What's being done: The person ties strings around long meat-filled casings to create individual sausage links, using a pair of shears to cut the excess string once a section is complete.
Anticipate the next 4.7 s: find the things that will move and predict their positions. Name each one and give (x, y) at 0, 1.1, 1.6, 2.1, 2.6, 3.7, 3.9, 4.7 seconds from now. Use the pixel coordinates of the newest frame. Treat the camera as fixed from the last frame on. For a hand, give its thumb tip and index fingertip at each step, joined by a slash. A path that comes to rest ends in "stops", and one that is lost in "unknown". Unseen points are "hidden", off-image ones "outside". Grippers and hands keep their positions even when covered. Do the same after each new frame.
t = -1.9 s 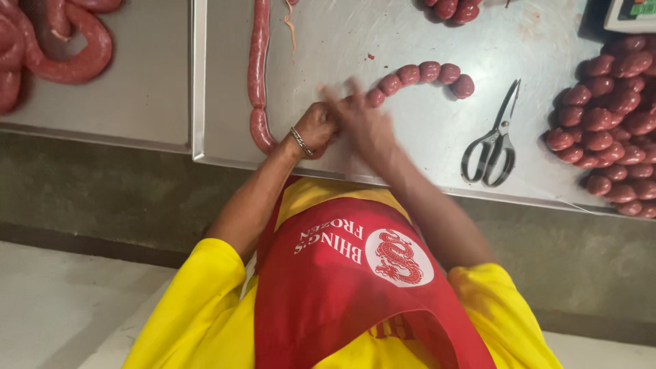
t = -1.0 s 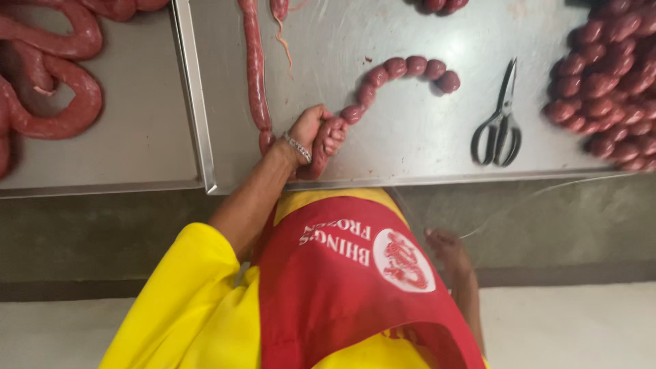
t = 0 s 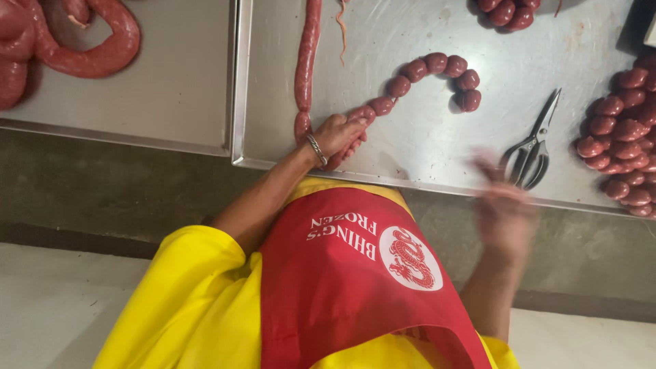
chain of tied sausage links: (415, 70) (439, 68) (423, 64) (439, 69) (428, 62) (440, 77) (442, 74) (477, 56)
long meat-filled casing: (305, 64) (317, 59) (309, 69) (323, 60) (314, 64) (306, 63) (306, 61) (315, 42)
thin white string: hidden (540, 179) (534, 212) (471, 231) hidden (403, 170) (519, 219) (496, 224)
left hand: (365, 121)/(360, 141) (357, 125)/(354, 136) (362, 121)/(361, 142) (355, 110)/(363, 122) (348, 154)/(338, 150) (363, 116)/(359, 137) (363, 117)/(362, 134) (379, 110)/(374, 109)
right hand: (488, 191)/(482, 186) (395, 95)/(406, 84) (553, 223)/(542, 220) (429, 238)/(427, 249) (454, 155)/(482, 136) (419, 186)/(415, 176) (577, 239)/(582, 224) (461, 229)/(448, 230)

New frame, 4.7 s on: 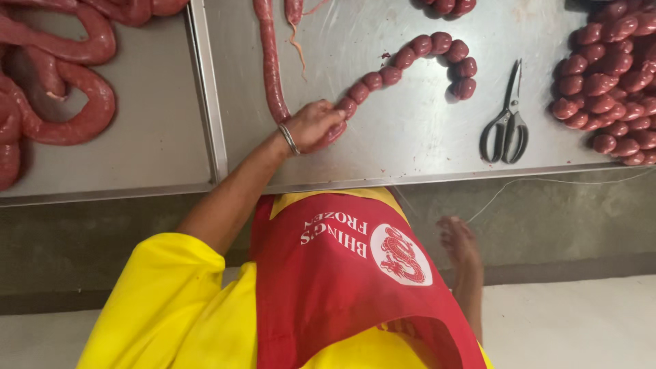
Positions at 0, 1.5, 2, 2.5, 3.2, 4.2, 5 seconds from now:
chain of tied sausage links: (421, 46) (392, 42) (388, 49) (376, 46) (371, 37) (357, 56) (359, 56)
long meat-filled casing: (271, 62) (279, 80) (287, 124) (228, 107) (220, 102) (228, 105) (215, 106)
thin white string: (487, 205) hidden hidden hidden (484, 182) (426, 156) (429, 196)
right hand: (454, 217)/(442, 221) (333, 145)/(337, 141) (367, 157)/(378, 144) (350, 134)/(357, 122) (535, 177)/(533, 173) (367, 150)/(362, 133) (460, 208)/(453, 205)

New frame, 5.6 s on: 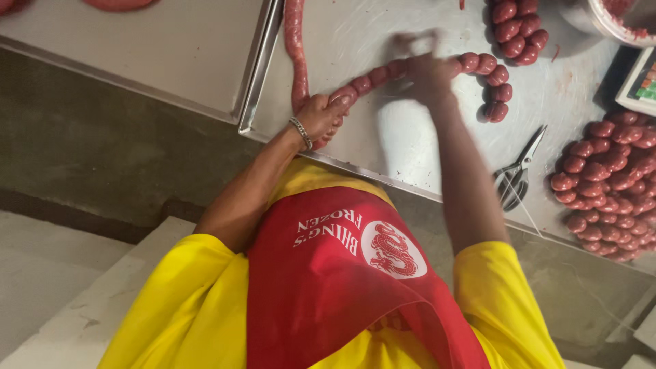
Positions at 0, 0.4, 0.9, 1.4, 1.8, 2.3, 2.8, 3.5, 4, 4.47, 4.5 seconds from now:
chain of tied sausage links: (451, 66) (428, 71) (438, 133) (392, 32) (395, 35) (395, 39) (337, 26) outside (365, 14) (402, 32) (404, 32)
long meat-filled casing: (297, 53) (294, 68) (284, 57) (282, 58) (282, 59) (283, 55) (230, 11) (251, 55) (274, 30) (299, 57) (299, 57)
thin white string: (521, 203) (432, 200) (395, 121) (405, 164) (367, 131) (347, 116) (377, 163) (312, 149) (380, 164) (343, 156) (344, 156)
left hand: (346, 99)/(344, 116) (355, 111)/(353, 133) (371, 74)/(376, 86) (323, 94)/(329, 110) (320, 89)/(331, 102) (315, 94)/(326, 105) (293, 103)/(308, 116) (299, 80)/(305, 97) (324, 98)/(336, 111) (331, 104)/(346, 114) (331, 103)/(345, 113)
right hand: (409, 79)/(408, 52) (431, 175)/(418, 172) (416, 155)/(411, 138) (419, 161)/(417, 151) (379, 125)/(382, 105) (350, 102)/(353, 98) (483, 192)/(484, 191) (575, 234)/(577, 232) (578, 215)/(567, 216) (354, 146)/(356, 133) (356, 142)/(358, 130)

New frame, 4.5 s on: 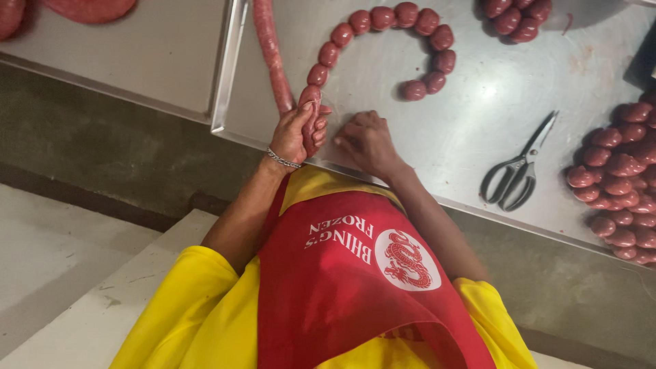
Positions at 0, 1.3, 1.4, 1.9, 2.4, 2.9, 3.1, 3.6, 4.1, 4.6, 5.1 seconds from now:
chain of tied sausage links: (382, 18) (405, 23) (409, 18) (404, 34) (431, 26) (461, 81) (459, 79) (447, 78) (452, 70) (456, 79) (455, 65)
long meat-filled casing: (272, 56) (293, 61) (294, 56) (289, 56) (290, 46) (289, 48) (288, 49) (291, 54) (291, 56) (301, 54) (287, 51)
thin white string: (328, 158) (486, 211) (459, 212) (468, 235) (433, 201) (655, 244) (655, 250) (502, 213) (521, 253) (505, 241) (490, 228)
left hand: (310, 102)/(328, 112) (320, 102)/(323, 118) (320, 105)/(324, 116) (318, 109)/(315, 114) (341, 116)/(344, 125) (357, 123)/(360, 132) (359, 124)/(360, 131) (355, 117)/(357, 126) (356, 112)/(357, 121) (353, 108)/(354, 115) (351, 104)/(350, 114)
right hand: (340, 142)/(342, 129) (558, 229)/(543, 228) (514, 241)/(507, 245) (513, 257)/(506, 259) (452, 64)/(483, 66) (505, 173)/(503, 162) (476, 160)/(506, 149) (362, 148)/(346, 111) (586, 282)/(582, 284) (440, 150)/(438, 156) (458, 260)/(452, 262)

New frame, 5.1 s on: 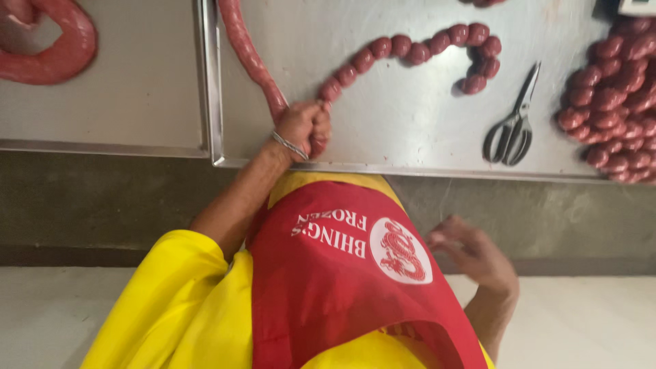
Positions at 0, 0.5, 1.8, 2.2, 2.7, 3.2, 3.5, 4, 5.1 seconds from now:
chain of tied sausage links: (418, 52) (416, 64) (417, 51) (415, 47) (400, 57) (387, 52) (412, 57) (416, 54) (413, 45)
long meat-filled casing: (251, 62) (246, 55) (246, 59) (253, 64) (245, 51) (226, 54) (253, 61) (260, 56) (265, 41)
black-handled shears: (518, 116) (518, 116) (518, 116) (518, 116) (518, 116) (487, 130) (475, 157) (381, 168) outside
thin white string: (478, 205) (462, 196) hidden (486, 212) (445, 201) (340, 152) (341, 147) hidden (615, 215)
left hand: (324, 105)/(325, 114) (335, 125)/(339, 140) (338, 111)/(343, 119) (332, 118)/(334, 119) (325, 127)/(335, 122) (304, 116)/(311, 116) (318, 116)/(329, 111) (324, 119)/(335, 117) (331, 141)/(334, 146)
right hand: (451, 241)/(446, 244) (488, 190)/(489, 179) (465, 187)/(460, 173) (468, 250)/(462, 248) (497, 206)/(504, 213) (461, 160)/(472, 158) (453, 189)/(448, 164) (384, 187)/(377, 179) (412, 1)/outside

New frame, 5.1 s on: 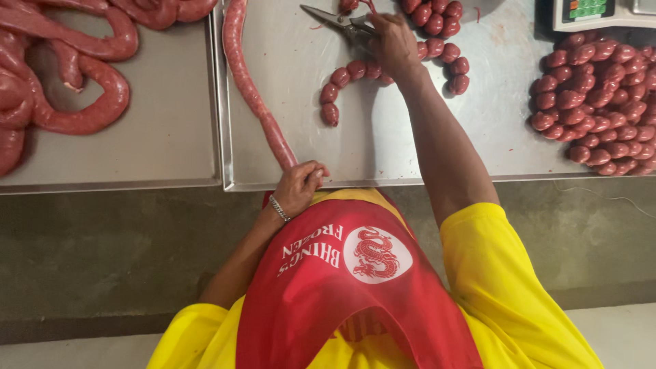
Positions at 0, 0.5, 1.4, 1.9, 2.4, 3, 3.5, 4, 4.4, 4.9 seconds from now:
chain of tied sausage links: (383, 74) (393, 94) (504, 92) stops
long meat-filled casing: (249, 94) (244, 90) (256, 110) (252, 123) (255, 124) (262, 126) (268, 129) (267, 146) (309, 181) (347, 163)
thin white string: (605, 198) (627, 184) (477, 203) (421, 211) (401, 195) (376, 176) (430, 174) (424, 169) hidden hidden
left hand: (320, 169)/(324, 173) (314, 170)/(320, 174) (337, 154)/(346, 158) (356, 151)/(358, 157) (377, 170)/(375, 162) (364, 167)/(371, 166) (376, 158)/(382, 152) (311, 168)/(300, 156) (310, 190)/(302, 180) (322, 190)/(300, 171)
right hand: (373, 38)/(372, 20) (387, 101)/(394, 73) (377, 188)/(368, 184) (451, 227)/(449, 227) (372, 170)/(374, 169) (380, 171)/(377, 179) (490, 181)/(479, 188) (354, 183)/(359, 142) (320, 184)/(326, 178) (375, 166)/(378, 138)

